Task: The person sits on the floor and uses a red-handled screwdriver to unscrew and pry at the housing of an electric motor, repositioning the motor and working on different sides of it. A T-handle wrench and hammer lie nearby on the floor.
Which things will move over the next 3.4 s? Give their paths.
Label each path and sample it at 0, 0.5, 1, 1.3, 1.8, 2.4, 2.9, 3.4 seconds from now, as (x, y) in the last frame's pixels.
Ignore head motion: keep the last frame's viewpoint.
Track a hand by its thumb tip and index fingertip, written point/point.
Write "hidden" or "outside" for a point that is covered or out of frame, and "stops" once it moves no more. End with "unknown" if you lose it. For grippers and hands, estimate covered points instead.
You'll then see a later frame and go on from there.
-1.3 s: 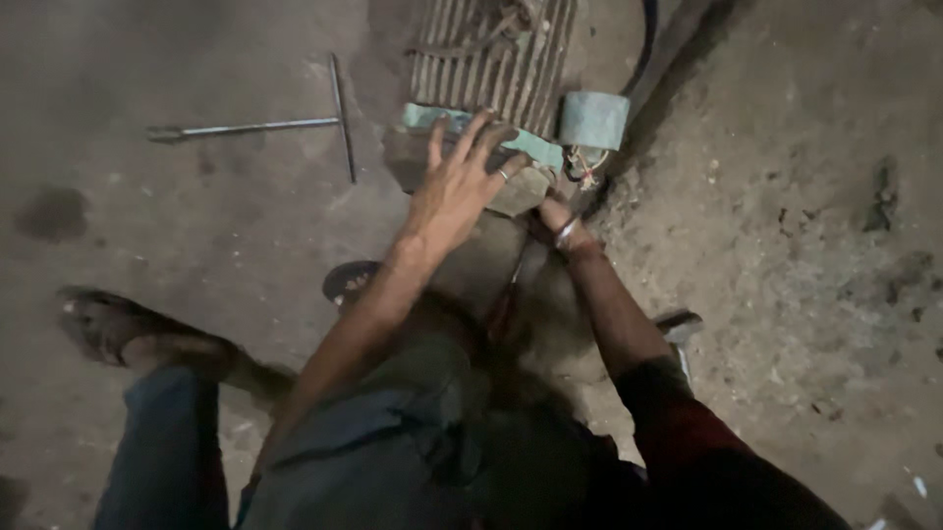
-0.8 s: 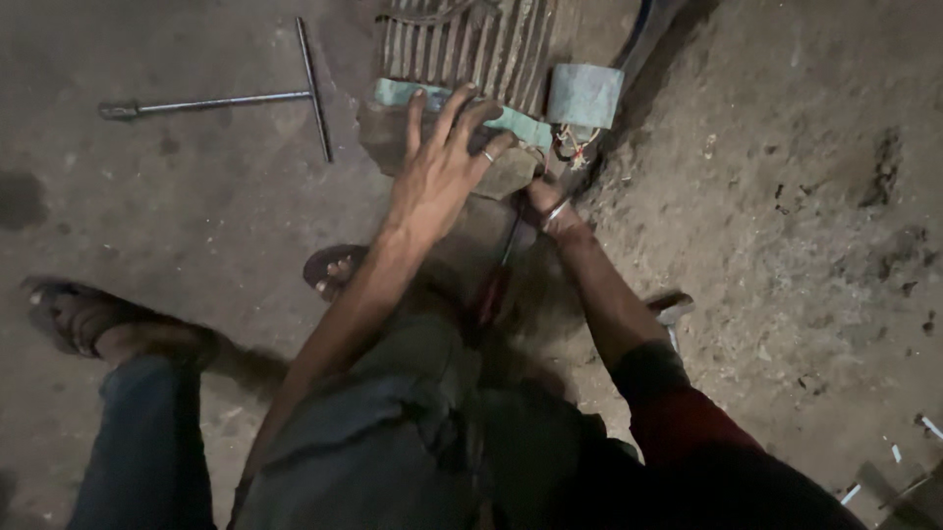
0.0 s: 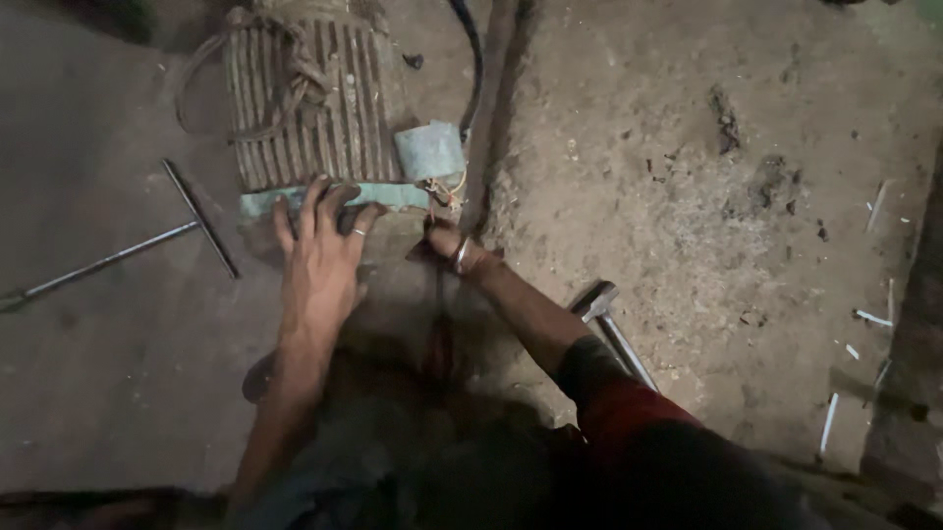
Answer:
left hand: (364, 284)/(374, 210) (363, 274)/(372, 206) (354, 251)/(374, 197) (360, 258)/(375, 198) (360, 260)/(375, 200) (355, 249)/(378, 201) (356, 249)/(380, 202) (359, 285)/(338, 216)
right hand: (410, 214)/(396, 206) (403, 206)/(394, 200) (403, 195)/(389, 190) (401, 214)/(386, 200) (407, 206)/(393, 198) (401, 211)/(384, 202) (405, 209)/(388, 205) (405, 216)/(390, 210)

